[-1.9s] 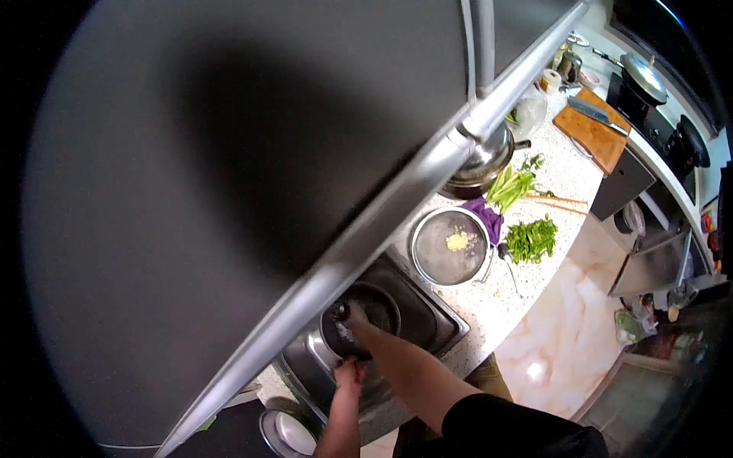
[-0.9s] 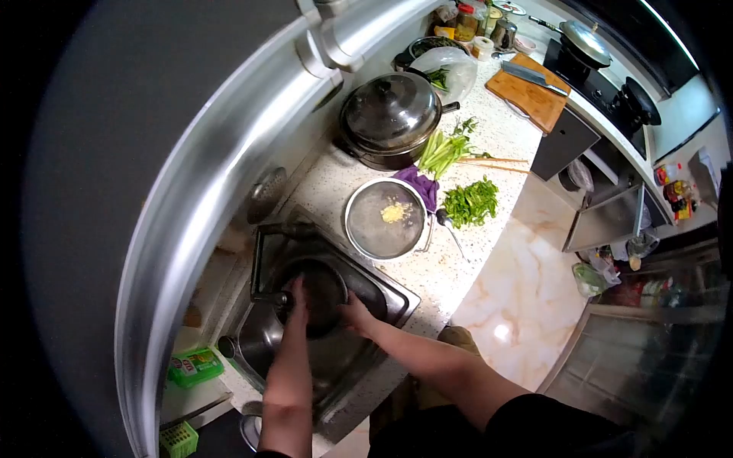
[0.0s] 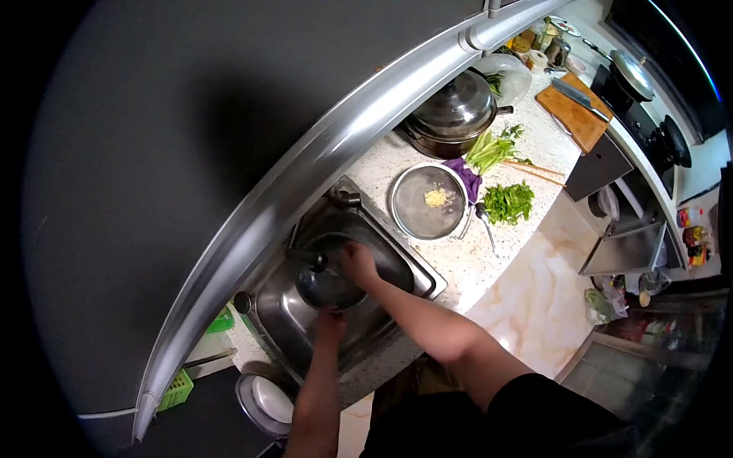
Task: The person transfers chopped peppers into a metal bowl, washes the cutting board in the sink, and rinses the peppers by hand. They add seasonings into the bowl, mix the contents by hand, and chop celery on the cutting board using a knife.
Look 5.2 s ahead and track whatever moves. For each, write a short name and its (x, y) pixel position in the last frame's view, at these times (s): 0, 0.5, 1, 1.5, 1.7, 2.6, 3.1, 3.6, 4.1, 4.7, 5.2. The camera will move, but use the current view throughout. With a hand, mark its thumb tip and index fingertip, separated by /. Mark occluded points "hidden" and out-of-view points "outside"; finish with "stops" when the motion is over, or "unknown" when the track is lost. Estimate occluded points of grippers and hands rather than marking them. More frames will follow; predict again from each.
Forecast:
metal bowl: (332, 273) (329, 268) (330, 264) (352, 282) (376, 288) (450, 281) (455, 277) stops
chopped green peppers: (507, 203) (507, 203) (507, 203) (507, 203) (507, 203) (507, 203) (503, 194) (476, 250) (461, 282) (465, 269) (465, 269)
faucet handle: (347, 198) (356, 209) (365, 220) (344, 199) stops
left hand: (326, 303)/(329, 297) (330, 292)/(335, 284) (330, 292)/(335, 285) (342, 314)/(347, 309) (371, 322)/(375, 316) (452, 320)/(449, 313) (453, 314)/(438, 311) (427, 320)/(406, 322) (466, 287)/(455, 277) (521, 252)/(506, 234) (510, 241)/(493, 226)
right hand: (344, 248)/(344, 242) (349, 265)/(343, 256) (360, 234)/(364, 212) (362, 266)/(354, 244) (417, 271)/(413, 257) (508, 218)/(499, 191) (509, 199)/(503, 186) (483, 261)/(467, 257) (461, 277)/(464, 274) (535, 195)/(535, 174) (500, 200)/(495, 177)

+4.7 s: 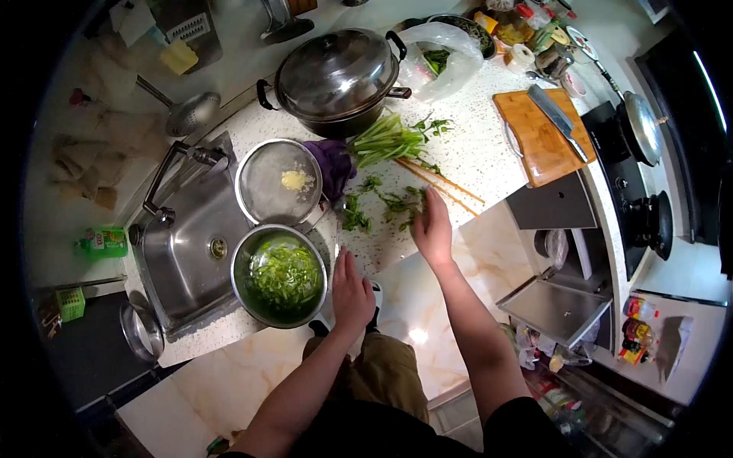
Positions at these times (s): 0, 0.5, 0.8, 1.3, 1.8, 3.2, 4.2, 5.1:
left hand: (364, 280)/(349, 252) (359, 261)/(337, 237) (357, 261)/(332, 235) (380, 257)/(358, 226) (413, 232)/(404, 188) (280, 272)/(277, 258) (367, 274)/(388, 268) (285, 292)/(278, 276)
right hand: (419, 215)/(428, 189) (364, 206)/(367, 176) (347, 230)/(349, 209) (384, 206)/(379, 191) (437, 191)/(425, 188) (375, 221)/(370, 203) (379, 313)/(370, 306) (293, 298)/(287, 285)

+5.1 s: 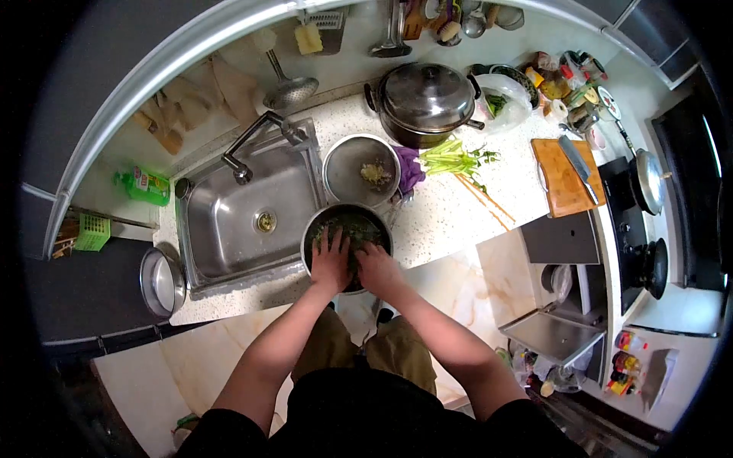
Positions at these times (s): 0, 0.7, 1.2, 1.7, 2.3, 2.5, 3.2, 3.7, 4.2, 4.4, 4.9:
left hand: (349, 263)/(345, 248) (321, 246)/(321, 246) (254, 189)/(263, 197) (254, 168)/(267, 169) (251, 187)/(260, 188) (269, 194)/(272, 181) (249, 208)/(255, 209) (229, 235)/(233, 227) (308, 252)/(311, 245) stops
right hand: (362, 266)/(358, 255) (351, 264)/(356, 266) (274, 173)/(277, 152) (278, 174)/(288, 159) (249, 194)/(254, 193) (270, 171)/(282, 162) (249, 210)/(252, 206) (240, 239)/(244, 219) (320, 271)/(324, 244) (345, 246)/(348, 230) (340, 266)/(352, 238)

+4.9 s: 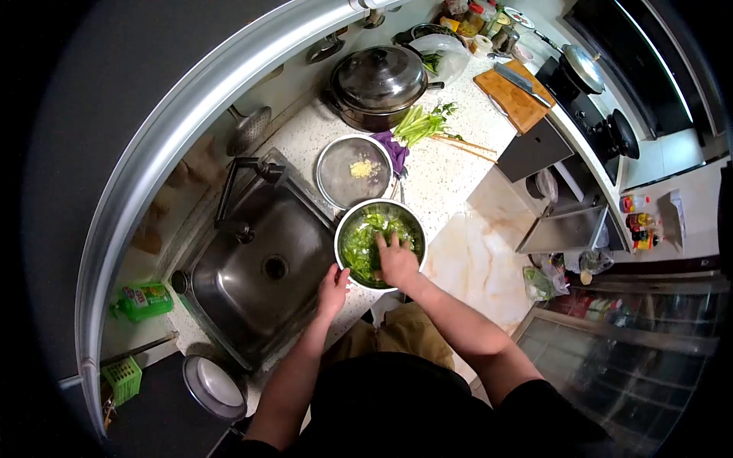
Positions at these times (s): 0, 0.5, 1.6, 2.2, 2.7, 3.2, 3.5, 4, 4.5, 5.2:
metal bowl: (380, 245) (380, 245) (380, 245) (380, 245) (381, 244) (445, 261) (548, 281) (644, 283) (654, 272) (654, 233)
chopped green peppers: (376, 245) (377, 243) (376, 242) (373, 245) (375, 245) (438, 262) (524, 280) (633, 278) (645, 271) (645, 232)
left hand: (347, 270)/(345, 266) (347, 270)/(345, 266) (347, 269)/(345, 268) (347, 270)/(345, 266) (362, 274)/(354, 263) (403, 295)/(395, 271) (507, 313)/(496, 289) (628, 299)/(624, 285) (645, 265)/(642, 256) (647, 216)/(643, 216)
right hand: (384, 264)/(380, 233) (369, 266)/(358, 245) (370, 259)/(360, 234) (376, 260)/(367, 239) (378, 249)/(373, 239) (423, 272)/(414, 261) (561, 290)/(559, 285) (668, 296)/(670, 294) (666, 335)/(666, 327) (634, 295)/(632, 296)

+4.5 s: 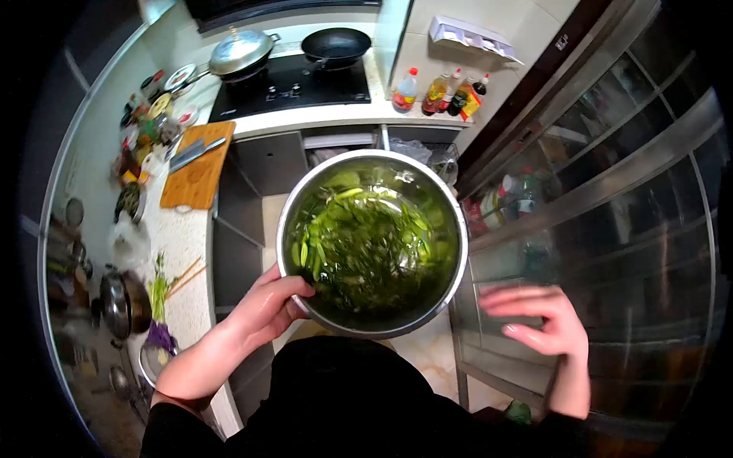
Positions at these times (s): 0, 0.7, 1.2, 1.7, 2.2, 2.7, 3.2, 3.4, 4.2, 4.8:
metal bowl: (372, 244) (403, 126) (412, 77) (405, 70) (406, 64) (409, 66) (412, 69) (410, 68) (414, 67) (420, 72)
chopped green peppers: (366, 250) (398, 132) (409, 84) (402, 76) (404, 70) (407, 72) (409, 74) (407, 74) (412, 72) (412, 66)
white plastic seasoning spoon: (464, 40) (464, 40) (461, 36) (454, 28) (459, 37) (459, 26) (455, 27) (452, 33) (460, 35) (458, 39)
left hand: (307, 287)/(312, 260) (352, 134)/(358, 135) (378, 84)/(385, 88) (369, 72)/(375, 75) (370, 63)/(379, 70) (374, 67)/(381, 71) (376, 69)/(383, 73) (374, 68)/(381, 73) (378, 67)/(385, 71) (384, 72)/(390, 78)
right hand: (508, 327)/(493, 314) (476, 205)/(476, 206) (465, 41)/(468, 43) (460, 34)/(463, 30) (467, 41)/(469, 40) (477, 28)/(480, 25) (463, 32)/(466, 25) (460, 35)/(462, 30) (467, 35)/(471, 32) (420, 69)/(422, 73)

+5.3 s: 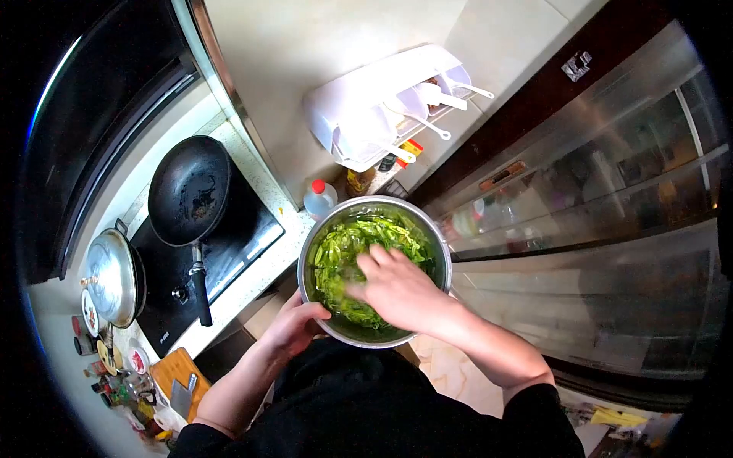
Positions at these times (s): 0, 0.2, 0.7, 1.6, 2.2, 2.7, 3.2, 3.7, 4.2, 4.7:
metal bowl: (374, 271) (374, 271) (385, 273) (451, 290) (482, 292) (456, 303) (390, 302) (360, 291) (405, 273) (404, 277)
chopped green peppers: (361, 266) (365, 269) (372, 271) (438, 284) (479, 296) (448, 298) (392, 294) (361, 283) (404, 270) (403, 277)
dark sauce squeeze bottle with white nozzle: (388, 161) (388, 161) (388, 161) (388, 161) (388, 161) (388, 161) (388, 161) (411, 155) (528, 251) (538, 240)
left hand: (326, 314)/(330, 286) (327, 313)/(326, 282) (338, 313)/(340, 285) (385, 344)/(395, 299) (410, 381)/(421, 329) (401, 344)/(394, 292) (347, 338)/(342, 311) (319, 330)/(316, 308) (356, 312)/(354, 289) (353, 324)/(353, 294)
right hand: (367, 295)/(356, 289) (412, 295)/(407, 289) (401, 269)/(400, 263) (503, 319)/(492, 308) (568, 343)/(572, 324) (534, 324)/(526, 305) (402, 175)/(417, 148) (399, 161)/(418, 147) (544, 260)/(530, 228) (544, 249)/(528, 224)

